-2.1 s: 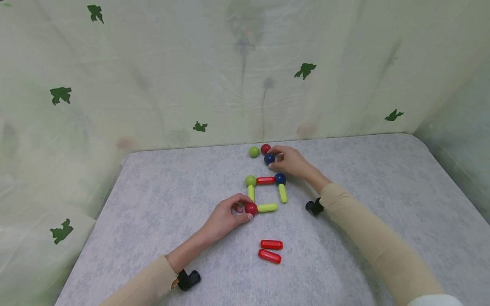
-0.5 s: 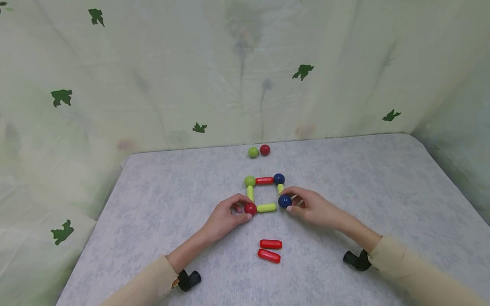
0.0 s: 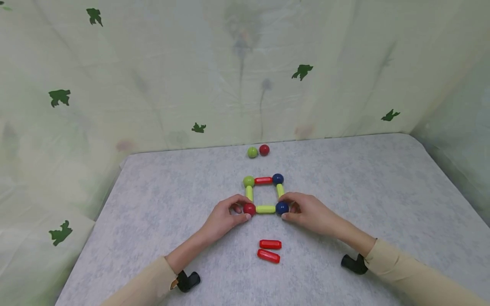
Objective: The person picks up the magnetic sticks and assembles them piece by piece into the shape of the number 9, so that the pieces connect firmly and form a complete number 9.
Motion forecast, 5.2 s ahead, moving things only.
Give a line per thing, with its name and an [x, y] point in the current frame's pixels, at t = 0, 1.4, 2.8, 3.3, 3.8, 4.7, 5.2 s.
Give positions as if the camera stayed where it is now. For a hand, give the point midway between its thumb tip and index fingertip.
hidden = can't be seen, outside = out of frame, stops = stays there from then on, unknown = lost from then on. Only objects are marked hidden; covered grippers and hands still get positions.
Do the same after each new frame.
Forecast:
right hand: [273, 210] [273, 195] [273, 203] [273, 207] [273, 207] [261, 246] [268, 240]

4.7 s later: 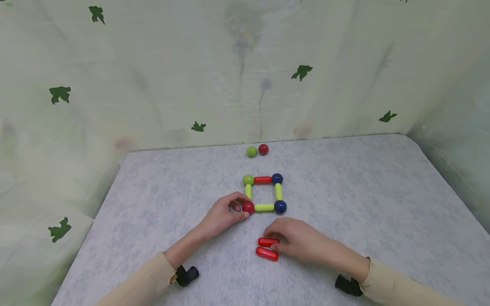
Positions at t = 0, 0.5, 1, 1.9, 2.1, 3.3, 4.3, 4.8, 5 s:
red magnetic stick: [269, 242] [274, 236] [283, 227] stops
right hand: [260, 243] [266, 238] [275, 228] [279, 219] [282, 211] [263, 158] [255, 150] [258, 154] [260, 153]

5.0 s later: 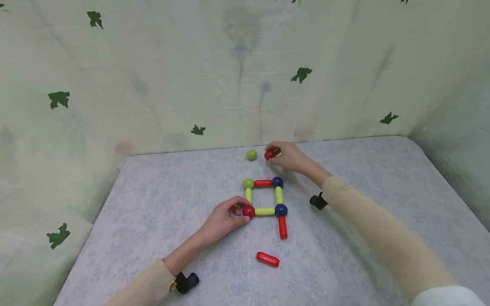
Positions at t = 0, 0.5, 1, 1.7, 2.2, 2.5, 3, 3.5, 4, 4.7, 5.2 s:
red magnetic ball: [269, 156] [276, 164] [284, 185] [294, 228] [291, 246] [288, 245] stops
red magnetic stick: [268, 259] [268, 259] [268, 259] [268, 259] [268, 259] [268, 259] [268, 259] [268, 259] [268, 259] [268, 259] [263, 250]
left hand: [243, 212] [244, 212] [243, 212] [243, 212] [243, 212] [244, 212] [244, 212] [244, 212] [239, 208] [261, 260] [256, 252]
right hand: [260, 156] [268, 165] [276, 186] [284, 229] [281, 247] [278, 246] stops

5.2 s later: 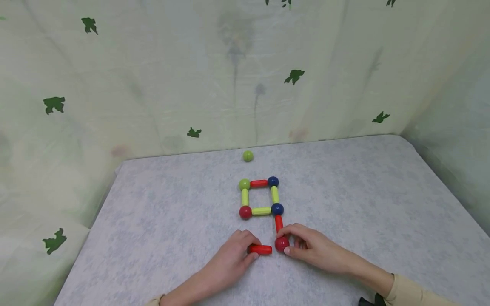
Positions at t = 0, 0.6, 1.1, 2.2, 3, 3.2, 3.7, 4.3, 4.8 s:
green magnetic ball: [248, 156] [248, 156] [248, 156] [248, 156] [248, 156] [248, 156] [247, 157] [240, 160] [228, 166]
left hand: [253, 252] [257, 245] [255, 243] [226, 179] [235, 159] [240, 155] [242, 157] [234, 160] [224, 166]

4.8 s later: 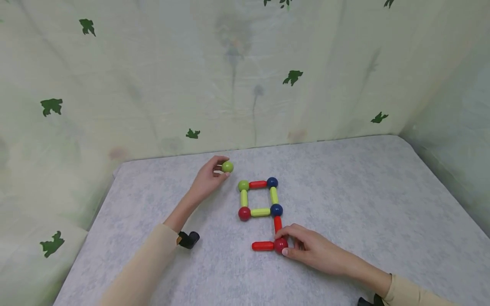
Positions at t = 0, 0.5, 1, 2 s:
green magnetic ball: [227, 167] [228, 191] [231, 227] [245, 246]
left hand: [222, 167] [224, 193] [226, 227] [240, 247]

